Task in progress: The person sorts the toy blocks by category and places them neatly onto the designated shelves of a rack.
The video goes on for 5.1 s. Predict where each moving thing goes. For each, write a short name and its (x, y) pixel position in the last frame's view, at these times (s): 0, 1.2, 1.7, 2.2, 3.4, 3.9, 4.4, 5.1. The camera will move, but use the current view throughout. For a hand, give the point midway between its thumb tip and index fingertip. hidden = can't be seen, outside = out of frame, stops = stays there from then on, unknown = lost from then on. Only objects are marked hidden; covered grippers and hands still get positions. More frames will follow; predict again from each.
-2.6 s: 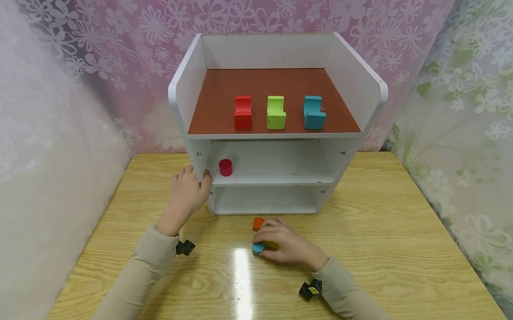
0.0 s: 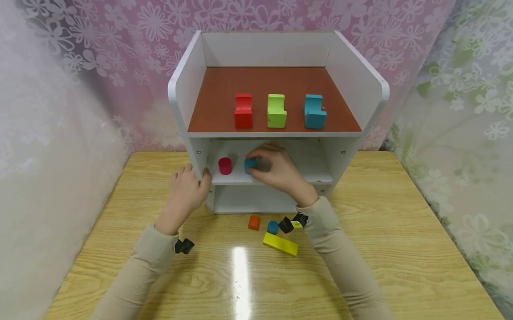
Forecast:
right hand: (253, 165) (256, 194) (257, 222) (258, 230) (258, 224) (258, 219) (257, 222) (254, 227)

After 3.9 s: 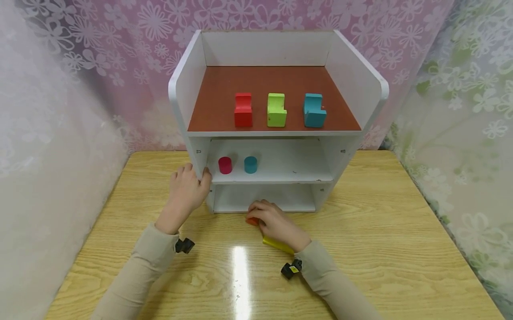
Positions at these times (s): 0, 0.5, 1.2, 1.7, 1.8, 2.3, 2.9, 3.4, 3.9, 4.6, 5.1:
orange cylinder block: (253, 220) (254, 221) (252, 227) (250, 223) (250, 223) (257, 209) (274, 172) (282, 160) (279, 163) stops
right hand: (258, 218) (257, 221) (254, 226) (252, 223) (252, 222) (261, 208) (277, 174) (288, 161) (284, 163) (286, 161) (289, 176)

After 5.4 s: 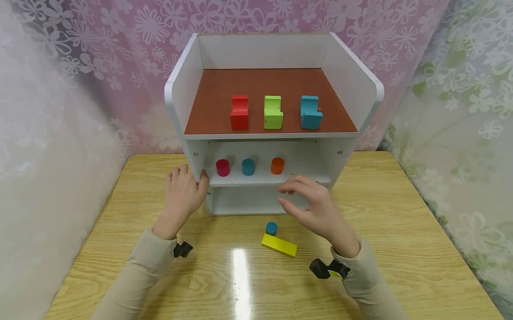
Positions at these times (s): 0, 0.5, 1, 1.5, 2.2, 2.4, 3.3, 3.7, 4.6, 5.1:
dark blue cylinder block: (272, 228) (272, 228) (272, 228) (271, 230) (272, 230) (273, 229) (278, 217) (286, 198) (303, 167) (304, 167)
right hand: (283, 198) (278, 221) (276, 229) (275, 231) (274, 229) (274, 228) (279, 217) (289, 197) (305, 165) (305, 164)

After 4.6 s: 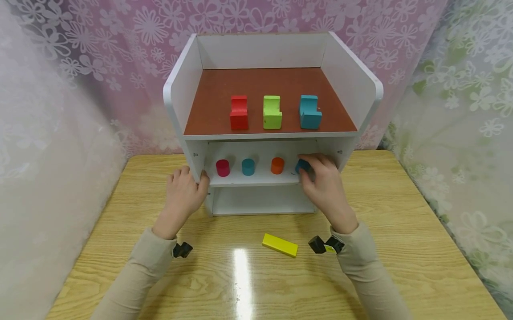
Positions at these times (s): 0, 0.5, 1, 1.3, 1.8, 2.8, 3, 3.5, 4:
long yellow rectangular block: (280, 245) (280, 245) (280, 245) (280, 245) (280, 245) (280, 244) (280, 244) (274, 233) (264, 212)
right hand: (304, 164) (305, 164) (303, 168) (299, 182) (288, 211) (286, 247) (286, 246) (280, 233) (271, 213)

